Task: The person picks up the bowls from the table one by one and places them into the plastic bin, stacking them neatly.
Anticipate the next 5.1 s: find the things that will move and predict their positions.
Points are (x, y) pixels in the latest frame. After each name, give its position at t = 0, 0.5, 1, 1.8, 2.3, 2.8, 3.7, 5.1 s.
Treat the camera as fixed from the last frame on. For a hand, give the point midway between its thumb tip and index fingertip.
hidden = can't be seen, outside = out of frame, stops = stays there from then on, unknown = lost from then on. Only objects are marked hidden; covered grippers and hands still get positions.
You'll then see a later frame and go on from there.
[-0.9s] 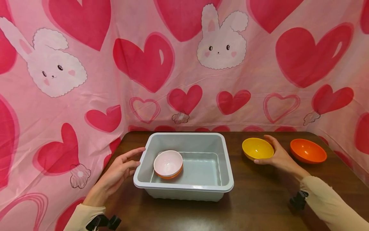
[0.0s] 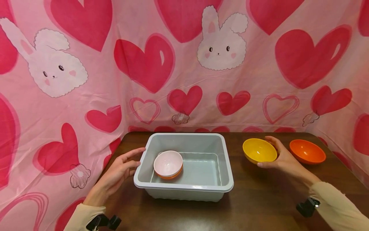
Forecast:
yellow bowl: (259, 151) (259, 151) (258, 150) (254, 148) (252, 147) (246, 144) (227, 137) (195, 135)
right hand: (264, 149) (264, 150) (262, 148) (259, 146) (256, 144) (250, 142) (230, 136) (196, 134)

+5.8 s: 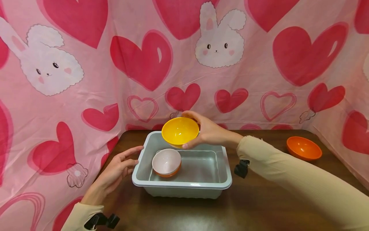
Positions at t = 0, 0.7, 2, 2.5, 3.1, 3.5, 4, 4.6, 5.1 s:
yellow bowl: (180, 132) (172, 134) (165, 146) (164, 151) (163, 156) (163, 157) stops
right hand: (181, 130) (172, 132) (166, 144) (165, 150) (165, 155) (165, 156) (165, 158) stops

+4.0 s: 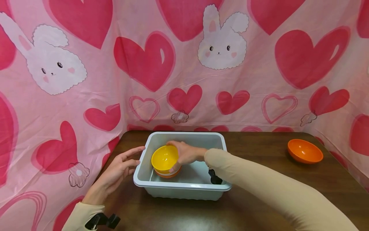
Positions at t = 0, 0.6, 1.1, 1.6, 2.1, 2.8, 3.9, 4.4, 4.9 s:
right hand: (167, 159) (166, 160) (166, 160) (167, 160) (166, 160) (166, 157) (166, 147) (170, 149) (180, 148)

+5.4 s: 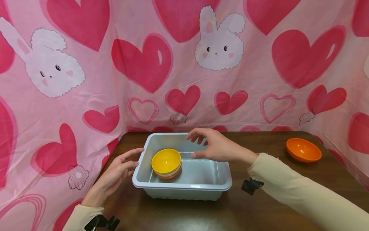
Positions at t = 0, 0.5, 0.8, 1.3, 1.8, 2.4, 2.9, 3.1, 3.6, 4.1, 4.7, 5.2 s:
right hand: (190, 149) (203, 150) (214, 150) (229, 155) (242, 159) (254, 157) (267, 152) (273, 149) (292, 144) (305, 144) (307, 144) (311, 146)

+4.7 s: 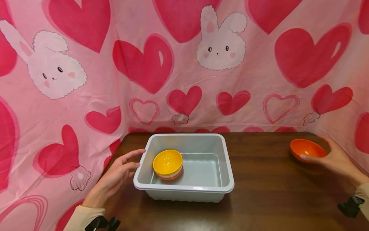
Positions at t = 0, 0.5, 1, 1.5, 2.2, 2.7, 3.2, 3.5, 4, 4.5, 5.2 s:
orange bowl: (308, 151) (308, 151) (309, 151) (308, 151) (307, 151) (307, 151) (305, 152) (302, 151) (299, 148) (293, 148) (286, 148)
right hand: (312, 145) (316, 147) (316, 150) (316, 150) (315, 150) (317, 149) (314, 149) (311, 148) (306, 145) (300, 145) (294, 146)

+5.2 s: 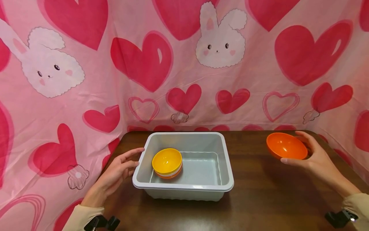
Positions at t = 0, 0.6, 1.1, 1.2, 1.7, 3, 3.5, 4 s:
orange bowl: (287, 147) (282, 147) (271, 145) (269, 145) (257, 143) (221, 136) (205, 133) (190, 130)
right hand: (294, 144) (288, 145) (276, 144) (274, 144) (262, 142) (223, 132) (207, 129) (191, 126)

